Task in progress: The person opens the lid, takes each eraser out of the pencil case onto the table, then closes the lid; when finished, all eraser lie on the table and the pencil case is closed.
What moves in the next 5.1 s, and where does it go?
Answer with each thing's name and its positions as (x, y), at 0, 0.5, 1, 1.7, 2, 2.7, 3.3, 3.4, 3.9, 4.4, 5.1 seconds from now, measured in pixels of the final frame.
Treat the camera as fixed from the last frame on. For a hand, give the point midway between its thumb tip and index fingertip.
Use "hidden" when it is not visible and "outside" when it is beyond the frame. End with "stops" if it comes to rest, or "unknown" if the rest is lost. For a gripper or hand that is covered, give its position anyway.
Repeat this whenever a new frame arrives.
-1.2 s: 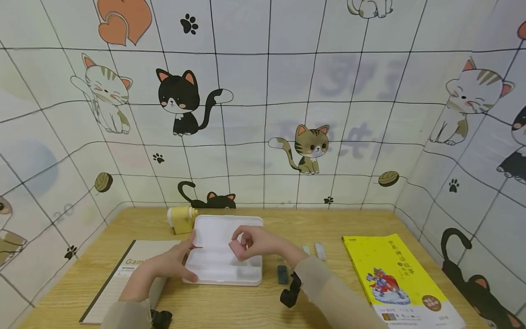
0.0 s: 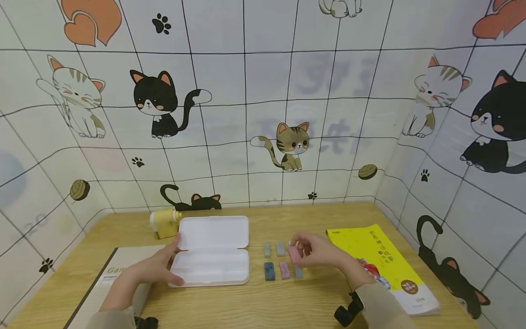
pink eraser: (294, 254) (311, 256) (313, 261) (312, 267) stops
white plastic pencil case: (211, 251) (211, 251) (211, 251) (211, 251) (211, 251) (211, 251) (211, 251) (211, 251) (210, 253) (210, 254) (209, 266)
right hand: (296, 256) (313, 259) (316, 264) (313, 269) (313, 270) (302, 244) (255, 212) (251, 211) (242, 213) (238, 217) (235, 249)

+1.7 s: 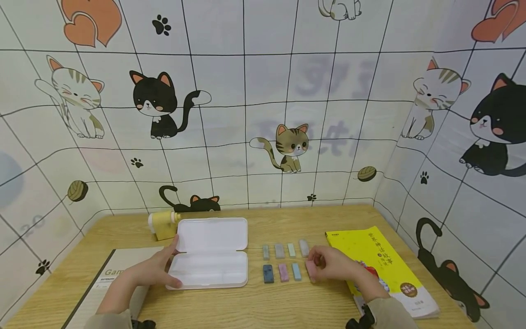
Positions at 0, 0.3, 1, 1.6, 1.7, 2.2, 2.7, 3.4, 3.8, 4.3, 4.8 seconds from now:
white plastic pencil case: (210, 253) (210, 253) (210, 253) (210, 253) (210, 253) (210, 254) (209, 255) (207, 267) stops
right hand: (312, 271) (312, 272) (301, 246) (254, 214) (250, 212) (241, 214) (237, 219) (234, 251) (232, 260) (232, 266) (234, 269)

